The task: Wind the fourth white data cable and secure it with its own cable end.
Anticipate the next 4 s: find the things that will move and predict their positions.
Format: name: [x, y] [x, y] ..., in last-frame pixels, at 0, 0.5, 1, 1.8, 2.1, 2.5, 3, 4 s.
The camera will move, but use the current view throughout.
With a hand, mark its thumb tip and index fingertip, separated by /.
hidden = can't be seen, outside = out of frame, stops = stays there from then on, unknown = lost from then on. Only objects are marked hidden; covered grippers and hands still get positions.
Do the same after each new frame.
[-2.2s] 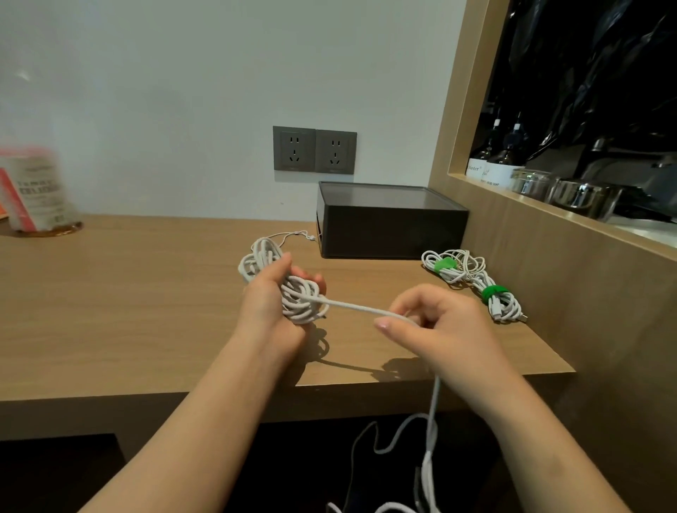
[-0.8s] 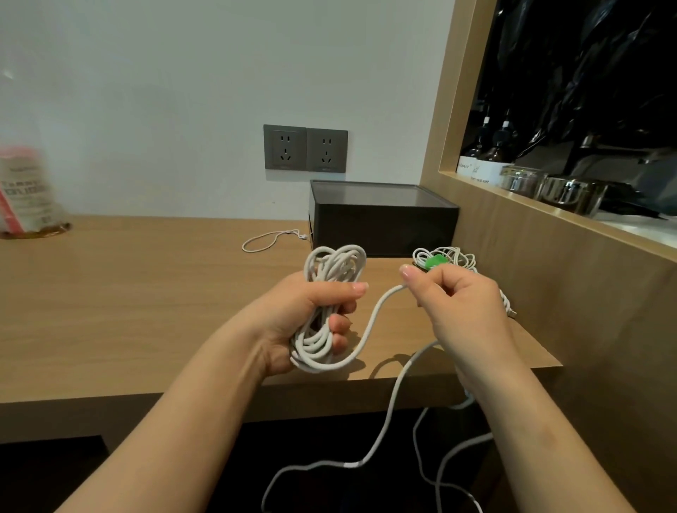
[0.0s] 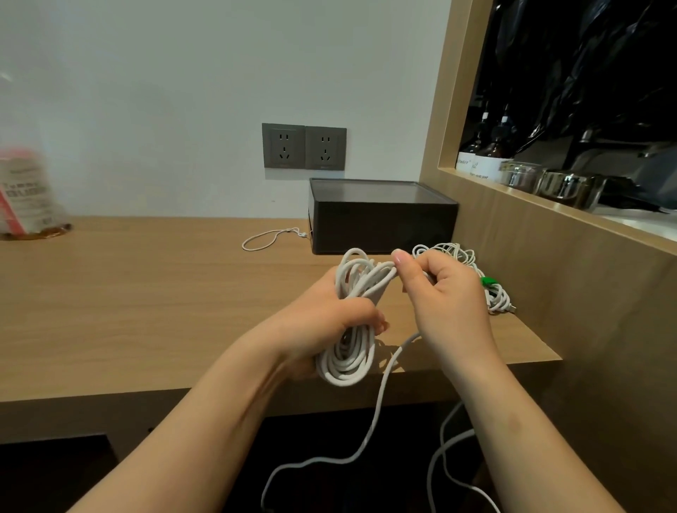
long white data cable: [354, 315] [337, 315] [347, 327] [339, 265] [326, 284] [313, 295] [307, 296] [279, 272]
left hand: [382, 321]/[387, 280] [355, 308]/[350, 290] [369, 323]/[366, 298] [362, 257]/[347, 226] [340, 285]/[329, 250] [328, 287]/[311, 258] [323, 286]/[307, 260] [297, 268]/[276, 245]
right hand: [397, 247]/[400, 285] [387, 335]/[389, 337] [391, 429]/[420, 428] [521, 57]/[493, 53] [432, 205]/[401, 221] [417, 315]/[427, 293] [431, 323]/[457, 307] [448, 111]/[456, 88]

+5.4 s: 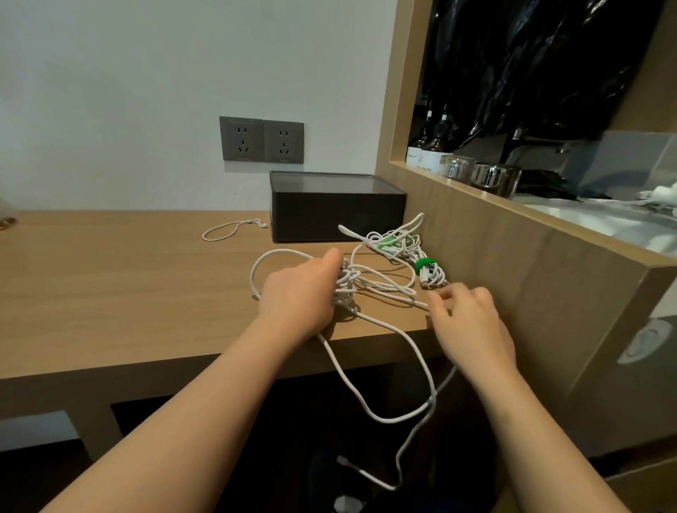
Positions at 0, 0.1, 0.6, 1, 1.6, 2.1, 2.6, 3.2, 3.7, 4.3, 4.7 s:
long white data cable: [344, 283] [343, 283] [331, 282] [272, 233] [260, 240] [223, 243] [244, 225] [183, 204] [246, 214] [246, 214] [237, 216]
left hand: [337, 290]/[338, 263] [329, 284]/[335, 261] [322, 291]/[322, 259] [266, 245]/[257, 211] [266, 255]/[264, 233] [255, 240]/[252, 234] [269, 226]/[267, 216] [201, 196]/[196, 192] [271, 215]/[272, 203] [267, 213]/[268, 199] [260, 215]/[259, 206]
right hand: [431, 284]/[435, 292] [421, 298]/[447, 324] [398, 333]/[403, 357] [440, 102]/[413, 119] [365, 226]/[355, 192] [354, 219]/[351, 211] [306, 214]/[299, 221] [399, 198]/[394, 195] [297, 209]/[288, 197] [335, 203]/[327, 216] [346, 196]/[343, 207]

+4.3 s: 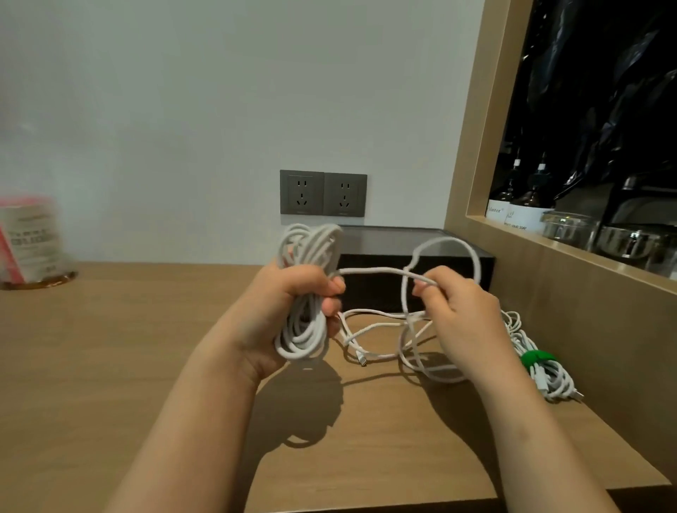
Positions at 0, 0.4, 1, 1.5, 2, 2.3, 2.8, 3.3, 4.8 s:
long white data cable: [309, 293] [297, 295] [332, 313] [328, 304] [331, 304] [329, 304] [295, 293] [292, 287] [344, 305]
left hand: [339, 299]/[339, 277] [325, 292]/[325, 282] [382, 311]/[390, 292] [346, 264]/[345, 281] [330, 264]/[352, 287] [347, 279]/[336, 280] [286, 247]/[309, 266] [298, 251]/[309, 263] [365, 301]/[356, 280]
right hand: [419, 277]/[407, 294] [437, 271]/[438, 289] [440, 245]/[423, 259] [377, 264]/[357, 258] [342, 291]/[331, 289] [335, 305]/[323, 297] [355, 297]/[344, 310] [334, 308]/[342, 328] [380, 268]/[359, 251]

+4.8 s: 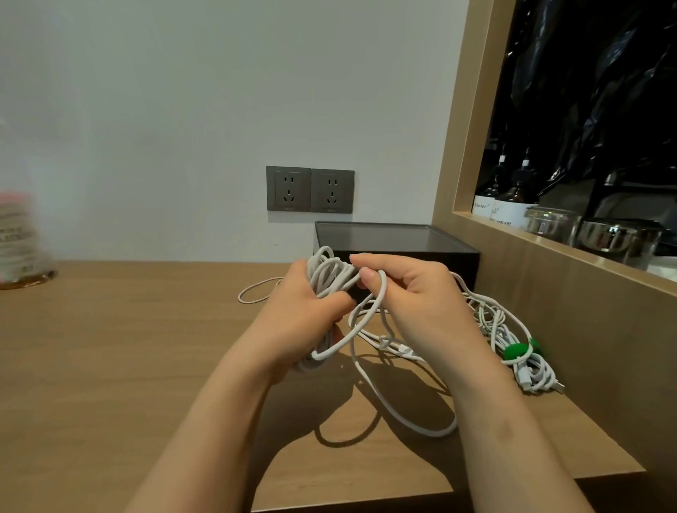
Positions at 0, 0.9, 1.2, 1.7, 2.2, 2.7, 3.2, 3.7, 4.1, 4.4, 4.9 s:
long white data cable: [328, 301] [277, 288] [307, 302] [327, 312] [274, 289] [305, 305] [309, 305] [293, 301] [262, 286] [222, 270] [230, 277]
left hand: [349, 297]/[341, 276] [296, 246]/[289, 258] [342, 298]/[342, 295] [352, 321]/[353, 300] [300, 267]/[292, 278] [335, 282]/[327, 301] [297, 234]/[310, 272] [310, 278]/[311, 284] [250, 241]/[281, 262] [205, 222]/[231, 231] [230, 241]/[235, 262]
right hand: [363, 263]/[342, 246] [352, 291]/[376, 321] [368, 279]/[372, 288] [368, 270]/[362, 282] [388, 260]/[386, 281] [419, 248]/[400, 251] [329, 282]/[316, 270] [308, 304]/[292, 294] [360, 280]/[363, 297] [379, 293]/[370, 318] [352, 337]/[359, 322]

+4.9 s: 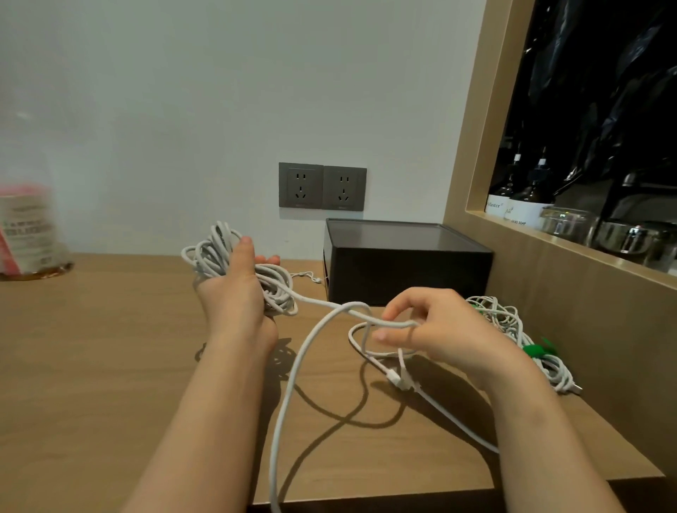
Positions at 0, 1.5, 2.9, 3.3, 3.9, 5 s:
long white data cable: [245, 272] [258, 279] [266, 284] [265, 286] [257, 285] [266, 273]
left hand: [245, 237]/[249, 257] [269, 252]/[272, 266] [276, 256]/[282, 273] [273, 259]/[278, 275] [263, 254]/[270, 268] [261, 219]/[277, 242]
right hand: [366, 334]/[373, 319] [445, 291]/[434, 279] [504, 224]/[486, 214] [358, 342]/[351, 327] [334, 330]/[334, 342] [356, 304]/[374, 324]

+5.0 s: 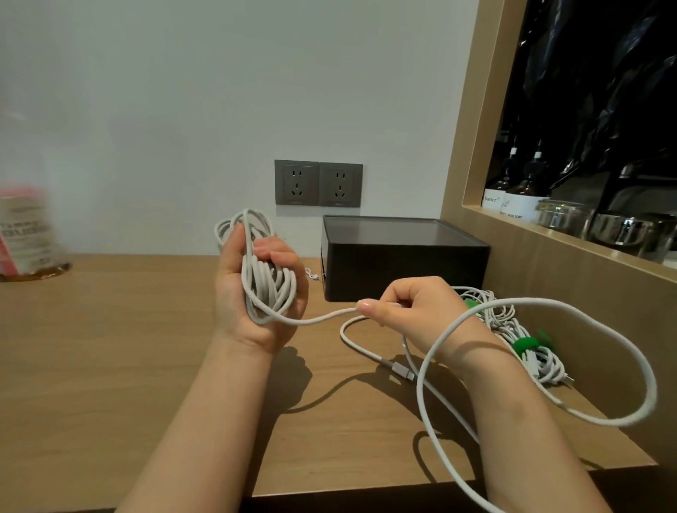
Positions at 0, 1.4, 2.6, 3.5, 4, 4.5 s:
long white data cable: [260, 270] [347, 310] [318, 292] [323, 285] [296, 279] [279, 269]
left hand: [254, 215]/[270, 238] [380, 282]/[385, 297] [340, 281]/[329, 262] [333, 252]/[340, 266] [313, 268]/[316, 271] [289, 233]/[284, 248]
right hand: [350, 300]/[369, 319] [382, 255]/[376, 279] [379, 275]/[384, 287] [348, 276]/[337, 280] [338, 282]/[331, 285] [384, 301]/[398, 342]

